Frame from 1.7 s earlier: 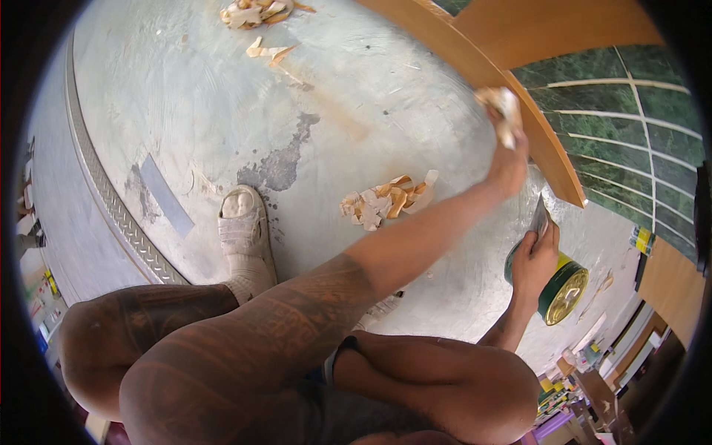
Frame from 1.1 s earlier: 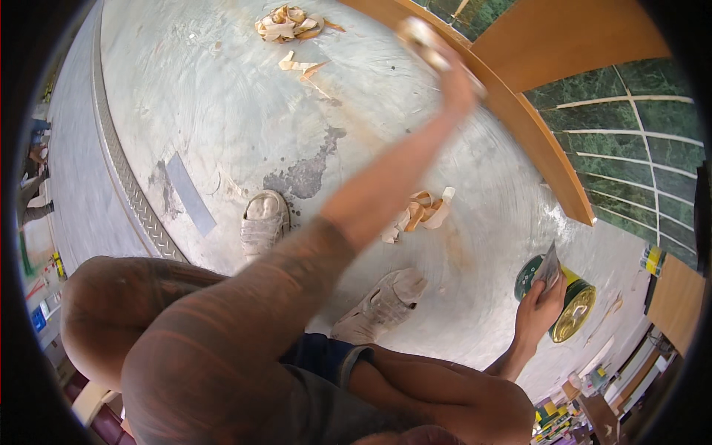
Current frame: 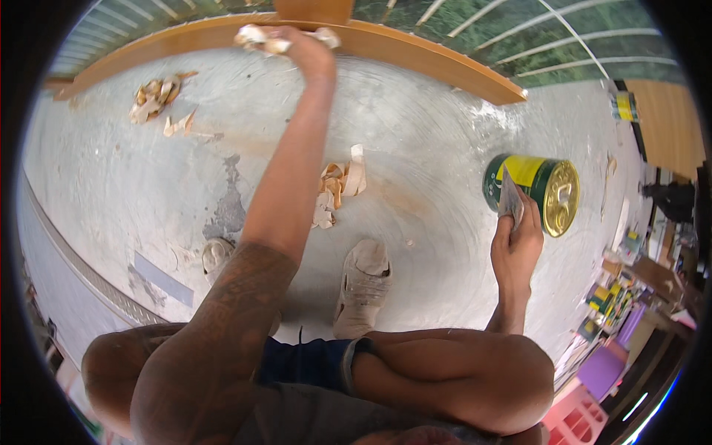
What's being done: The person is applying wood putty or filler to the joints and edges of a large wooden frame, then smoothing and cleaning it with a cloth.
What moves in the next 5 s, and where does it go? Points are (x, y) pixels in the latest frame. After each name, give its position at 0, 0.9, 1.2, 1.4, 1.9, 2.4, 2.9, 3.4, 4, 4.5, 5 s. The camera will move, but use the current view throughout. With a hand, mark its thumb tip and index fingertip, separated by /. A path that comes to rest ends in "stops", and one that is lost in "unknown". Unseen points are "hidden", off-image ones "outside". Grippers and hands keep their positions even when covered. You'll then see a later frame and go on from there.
stained tan and white cloth pad: (273, 39) (241, 99) (219, 138) (223, 140) (240, 139) (246, 139) (337, 60) (428, 59) (474, 83) (512, 98) (261, 119)
flat metal putty scraper: (511, 198) (476, 106) (434, 73) (459, 89) (459, 88) (456, 83) (482, 134) (506, 187) (501, 183) (467, 153) (420, 117)
left hand: (355, 32)/(366, 39) (198, 107)/(218, 83) (188, 148)/(208, 122) (188, 154)/(212, 126) (206, 149)/(232, 122) (212, 146)/(240, 124) (353, 64)/(370, 72) (476, 66)/(428, 59) (498, 92)/(452, 70) (525, 110)/(487, 84) (209, 123)/(248, 93)
right hand: (515, 219)/(519, 189) (474, 122)/(476, 104) (442, 91)/(446, 72) (454, 97)/(461, 81) (455, 98)/(463, 80) (453, 92)/(460, 75) (481, 145)/(485, 134) (502, 188)/(500, 186) (495, 178)/(491, 177) (485, 184)/(487, 182) (417, 127)/(415, 122)

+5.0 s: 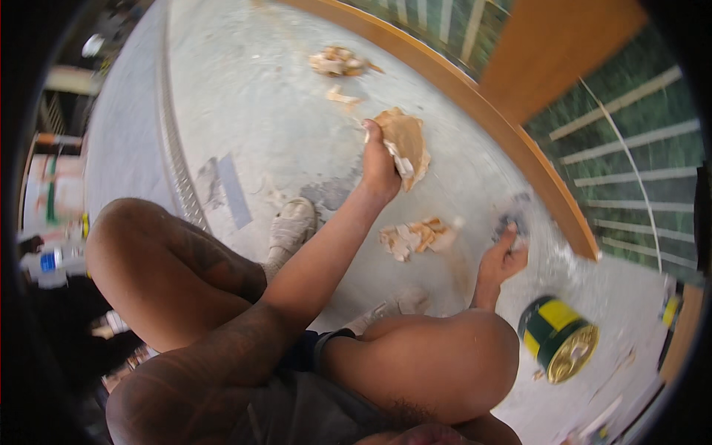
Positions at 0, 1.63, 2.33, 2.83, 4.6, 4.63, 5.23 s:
stained tan and white cloth pad: (403, 145) (254, 46) (249, 40) (212, 58) (218, 67) (220, 69) (320, 18)
flat metal putty scraper: (513, 220) (437, 219) (392, 63) (386, 52) (315, 19) (313, 21) (354, 158)
crumpled wad of masking tape: (338, 62) (432, 158) (420, 211) stops
left hand: (365, 119)/(404, 118) (224, 57)/(243, 46) (225, 52)/(240, 32) (188, 64)/(206, 49) (196, 74)/(214, 59) (197, 76)/(215, 61) (320, 10)/(325, 18)
right hand: (507, 226)/(506, 222) (432, 220)/(454, 227) (394, 69)/(395, 56) (386, 56)/(385, 38) (322, 29)/(323, 17) (319, 30)/(319, 19) (346, 167)/(349, 164)

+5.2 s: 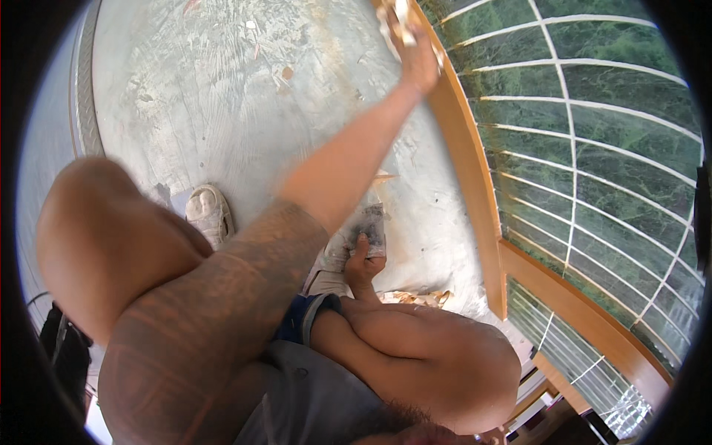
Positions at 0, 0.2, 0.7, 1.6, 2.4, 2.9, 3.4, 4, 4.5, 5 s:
stained tan and white cloth pad: (400, 24) (452, 116) (460, 124) (442, 82) (449, 98) (461, 142) (462, 152) (443, 67) (429, 57) (391, 4)
flat metal putty scraper: (368, 229) (388, 247) (384, 252) (384, 237) (388, 236) (395, 251) (391, 259) (384, 239) stops
left hand: (415, 26)/(399, 21) (471, 123)/(445, 97) (484, 126)/(455, 94) (469, 83)/(435, 62) (474, 102)/(448, 73) (483, 142)/(446, 117) (491, 159)/(452, 134) (476, 78)/(441, 57) (472, 94)/(443, 67) (429, 2)/outside
right hand: (360, 238)/(360, 231) (372, 229)/(369, 224) (374, 235)/(368, 232) (377, 233)/(367, 234) (378, 235)/(376, 227) (377, 234)/(372, 231) (379, 241)/(375, 236) (381, 245)/(375, 243) (379, 241)/(372, 239) (385, 243)/(381, 239)

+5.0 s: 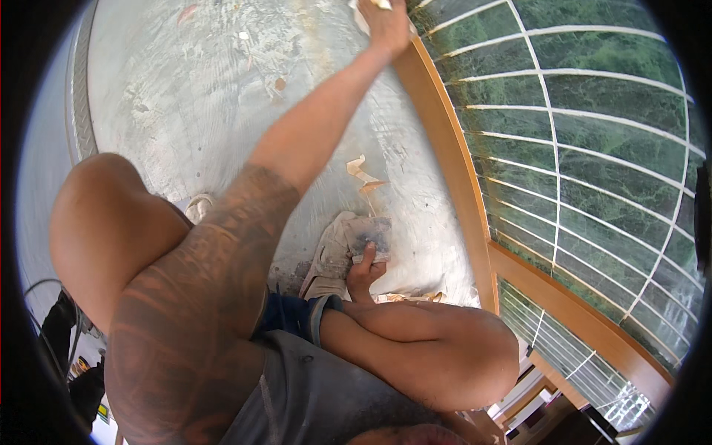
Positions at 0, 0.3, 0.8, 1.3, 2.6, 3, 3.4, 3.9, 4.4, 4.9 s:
stained tan and white cloth pad: (373, 9) (453, 124) outside outside (446, 152) (444, 179) (454, 193) outside outside outside
flat metal putty scraper: (370, 239) (390, 248) (381, 241) (379, 245) (399, 271) (393, 272) (398, 272) (408, 274) (420, 189) (427, 84)
left hand: (411, 6)/outside (474, 126)/(446, 91) outside outside (462, 197)/(453, 185) (461, 196)/(449, 183) (470, 210)/(459, 193) outside outside outside
right hand: (374, 246)/(370, 241) (375, 245)/(373, 240) (381, 245)/(383, 241) (373, 245)/(378, 242) (399, 280)/(389, 282) (399, 277)/(388, 278) (400, 251)/(391, 248) (407, 187)/(400, 187) (459, 169)/(451, 176) (434, 79)/(428, 91)

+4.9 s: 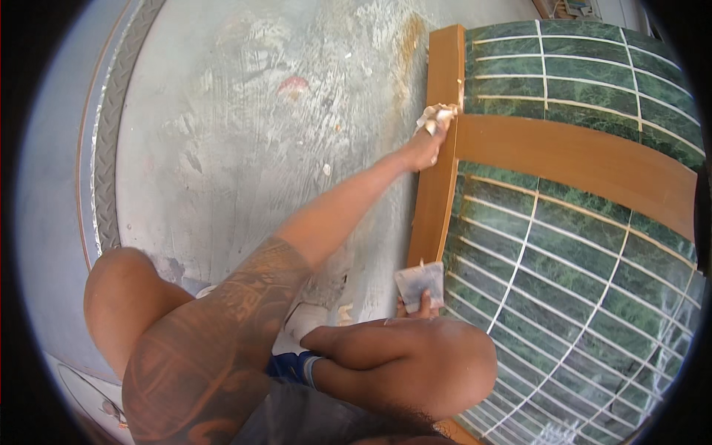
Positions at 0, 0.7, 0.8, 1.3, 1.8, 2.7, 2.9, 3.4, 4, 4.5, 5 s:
stained tan and white cloth pad: (437, 118) (361, 87) (362, 98) (390, 105) (440, 33) (402, 54) (418, 32) (405, 11) outside outside outside
flat metal putty scraper: (421, 286) (330, 257) (326, 266) (328, 270) (398, 298) (449, 164) (440, 120) (433, 124) (444, 47) (446, 33) (443, 33)
left hand: (447, 122)/(443, 122) (333, 61)/(366, 70) (329, 69)/(362, 75) (392, 97)/(385, 109) (451, 46)/(437, 40) (396, 34)/(405, 61) (417, 20)/(412, 32) outside/(407, 8) outside outside outside
right hand: (427, 288)/(418, 288) (370, 232)/(365, 232) (362, 240)/(359, 241) (330, 273)/(328, 271) (401, 305)/(393, 306) (442, 169)/(448, 165) (438, 122)/(437, 122) (428, 125)/(437, 118) (437, 50)/(446, 44) (441, 37)/(442, 39) (435, 35)/(437, 39)

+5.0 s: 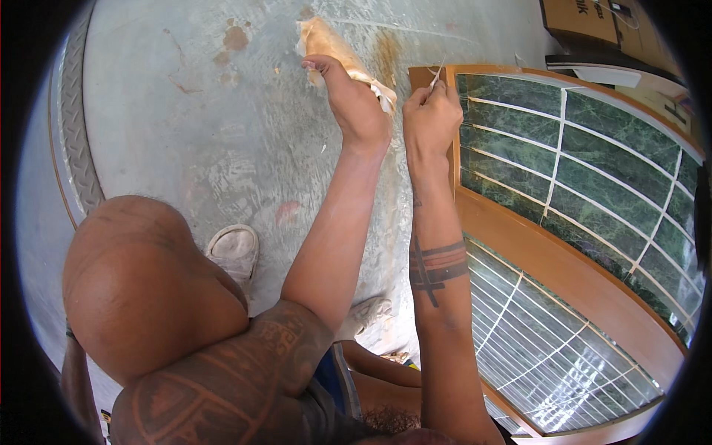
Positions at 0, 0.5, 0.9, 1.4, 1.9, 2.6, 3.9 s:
stained tan and white cloth pad: (338, 57) (346, 51) (347, 51) (341, 45) (365, 48) (401, 98) (423, 49)
flat metal putty scraper: (436, 78) (435, 75) (440, 72) (420, 78) (424, 125) (452, 291) (451, 327)
left hand: (302, 60)/(340, 37) (311, 48)/(339, 23) (305, 51)/(340, 32) (301, 46)/(338, 20) (336, 48)/(365, 40) (425, 103)/(399, 83) (429, 56)/(414, 44)
right hand: (427, 86)/(429, 87) (426, 85)/(430, 81) (429, 86)/(432, 85) (408, 85)/(414, 88) (423, 146)/(425, 147) (452, 306)/(451, 301) (449, 336)/(447, 340)

